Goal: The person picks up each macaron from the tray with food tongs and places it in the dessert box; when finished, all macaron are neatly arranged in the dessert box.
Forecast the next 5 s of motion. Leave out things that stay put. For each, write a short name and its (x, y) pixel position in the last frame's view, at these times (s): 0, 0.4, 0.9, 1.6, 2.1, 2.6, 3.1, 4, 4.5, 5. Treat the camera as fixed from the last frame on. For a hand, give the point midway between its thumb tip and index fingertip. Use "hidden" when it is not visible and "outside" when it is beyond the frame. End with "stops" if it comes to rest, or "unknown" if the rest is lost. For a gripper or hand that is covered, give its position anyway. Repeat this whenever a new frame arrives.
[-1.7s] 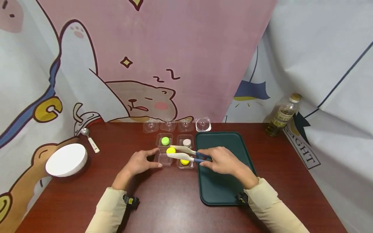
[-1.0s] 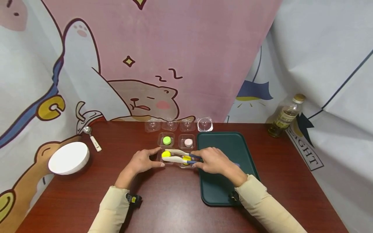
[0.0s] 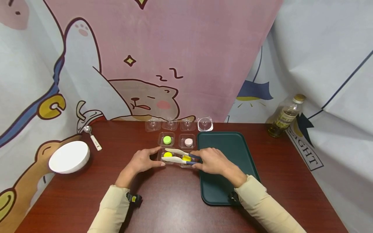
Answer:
blue tongs with white tips: (198, 160) (203, 154) (233, 144) (265, 143) (265, 146) (264, 148) (262, 151) stops
right hand: (195, 161) (202, 156) (234, 144) (264, 141) (263, 144) (263, 147) (262, 151) (261, 140) (226, 124) (218, 122)

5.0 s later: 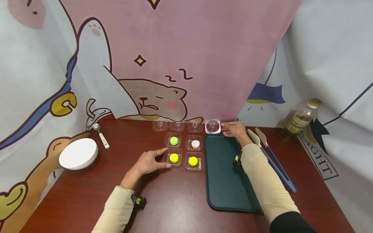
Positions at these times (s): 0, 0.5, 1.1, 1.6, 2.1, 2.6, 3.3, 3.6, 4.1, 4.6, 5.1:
clear plastic dome lid: (213, 126) (212, 126) (216, 125) (214, 130) (199, 139) (188, 145) (182, 146) (180, 144) (177, 142) (174, 142) (173, 145)
left hand: (173, 157) (173, 157) (174, 157) (173, 156) (173, 157) (174, 157) (172, 156) (168, 146) (176, 146) (171, 143) (171, 145)
right hand: (226, 124) (223, 124) (228, 124) (226, 128) (212, 135) (198, 143) (193, 146) (193, 143) (189, 141) (185, 145) (185, 147)

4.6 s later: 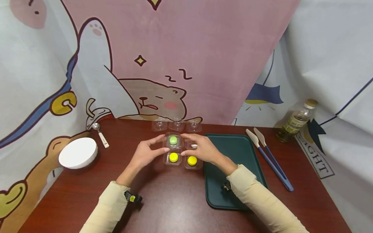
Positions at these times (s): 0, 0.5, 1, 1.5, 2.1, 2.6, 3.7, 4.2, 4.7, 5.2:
clear plastic dome lid: (174, 142) (173, 144) (172, 152) (173, 155) stops
left hand: (171, 142) (171, 145) (170, 151) (171, 154) (171, 156) (171, 156) (165, 150) (151, 130) (156, 129) (157, 130)
right hand: (184, 145) (185, 147) (183, 152) (184, 156) (184, 158) (184, 159) (197, 147) (203, 156) (202, 160) (202, 160)

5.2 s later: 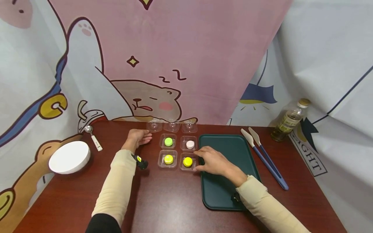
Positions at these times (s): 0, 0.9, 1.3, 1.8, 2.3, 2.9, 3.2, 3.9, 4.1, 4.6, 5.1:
clear plastic dome lid: (154, 126) (174, 130) (184, 142) (187, 144) (190, 145) (192, 144) (192, 145) (190, 154) (190, 156) (189, 159) (189, 161)
left hand: (152, 131) (169, 134) (179, 146) (183, 149) (189, 149) (192, 146) (191, 145) (190, 152) (189, 155) (189, 158) (188, 159)
right hand: (198, 161) (198, 162) (198, 161) (199, 156) (202, 145) (205, 143) (205, 147) (203, 155) (202, 157) (201, 159) (200, 161)

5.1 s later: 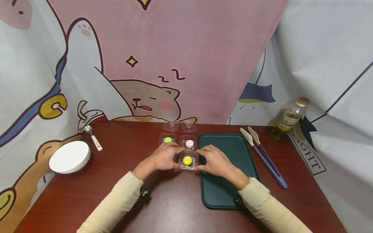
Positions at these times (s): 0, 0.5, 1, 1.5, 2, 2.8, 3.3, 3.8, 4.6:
left hand: (187, 158) (187, 159) (187, 160) (187, 161) (187, 161) (187, 140) (189, 141) stops
right hand: (199, 161) (199, 161) (199, 161) (199, 161) (199, 161) (201, 143) (203, 124) (201, 127) (201, 129)

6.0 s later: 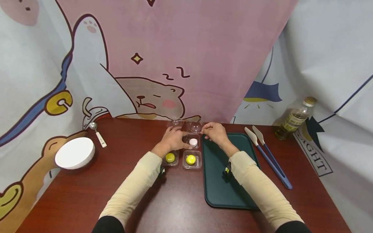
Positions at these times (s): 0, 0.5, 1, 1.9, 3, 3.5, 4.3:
clear plastic dome lid: (195, 127) (195, 126) (195, 128) (193, 131) (193, 141) stops
left hand: (194, 141) (194, 124) (196, 128) (195, 131) (195, 139) stops
right hand: (206, 130) (207, 128) (206, 126) (204, 132) (201, 141) stops

